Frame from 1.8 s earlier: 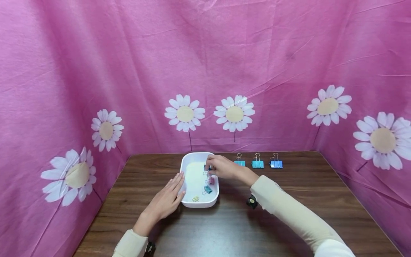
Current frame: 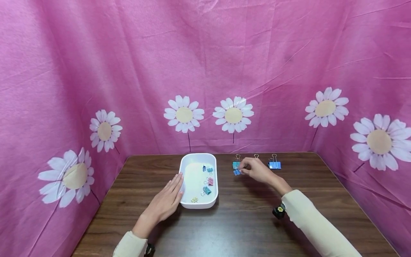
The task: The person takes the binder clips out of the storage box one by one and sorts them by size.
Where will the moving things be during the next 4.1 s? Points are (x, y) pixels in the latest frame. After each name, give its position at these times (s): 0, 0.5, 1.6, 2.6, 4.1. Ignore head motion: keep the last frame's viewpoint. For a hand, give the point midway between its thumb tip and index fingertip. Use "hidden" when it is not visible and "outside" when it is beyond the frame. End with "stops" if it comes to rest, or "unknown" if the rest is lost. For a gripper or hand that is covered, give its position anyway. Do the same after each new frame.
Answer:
right hand: (244, 173) (246, 176) (247, 179) (237, 169) (203, 192)

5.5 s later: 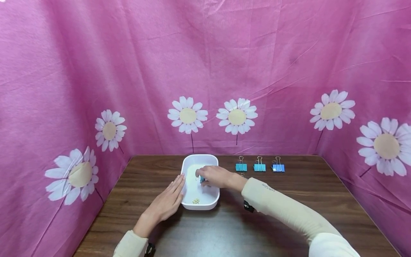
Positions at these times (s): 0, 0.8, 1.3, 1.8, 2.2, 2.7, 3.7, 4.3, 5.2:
medium teal binder clip: (203, 181) (212, 170) (223, 167) (238, 168) (247, 169) (257, 172) (260, 178) stops
right hand: (203, 184) (214, 173) (228, 166) (244, 167) (255, 169) (265, 173) (269, 179) (268, 178) (271, 175)

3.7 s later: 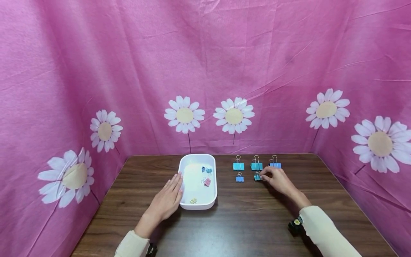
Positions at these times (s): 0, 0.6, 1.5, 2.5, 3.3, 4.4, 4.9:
right hand: (266, 178) (265, 177) (268, 173) (233, 166) (210, 173) (209, 185) (207, 186)

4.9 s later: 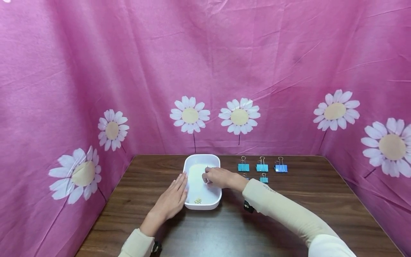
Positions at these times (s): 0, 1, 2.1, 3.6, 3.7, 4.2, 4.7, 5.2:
medium pink binder clip: (209, 181) (214, 177) (232, 175) (260, 177) (261, 177) (270, 178) (277, 179) (282, 179)
right hand: (212, 186) (216, 178) (238, 175) (269, 177) (270, 178) (280, 179) (286, 179) (290, 179)

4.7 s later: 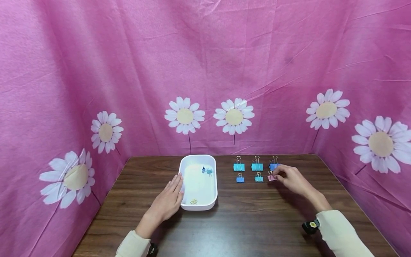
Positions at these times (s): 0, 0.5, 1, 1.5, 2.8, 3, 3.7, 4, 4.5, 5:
right hand: (280, 177) (284, 177) (287, 178) (286, 178) (263, 166) (247, 168) (211, 179) (203, 189) (197, 202) (199, 203)

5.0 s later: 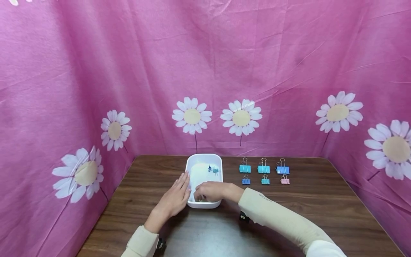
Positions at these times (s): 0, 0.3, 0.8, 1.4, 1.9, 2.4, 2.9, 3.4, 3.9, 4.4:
small yellow binder clip: (200, 198) (200, 197) (204, 191) (209, 179) (214, 177) (218, 176) (225, 177) (236, 179) (244, 185) (247, 191)
right hand: (204, 203) (204, 202) (207, 196) (211, 186) (215, 179) (222, 177) (232, 177) (242, 180) (251, 186) (254, 192)

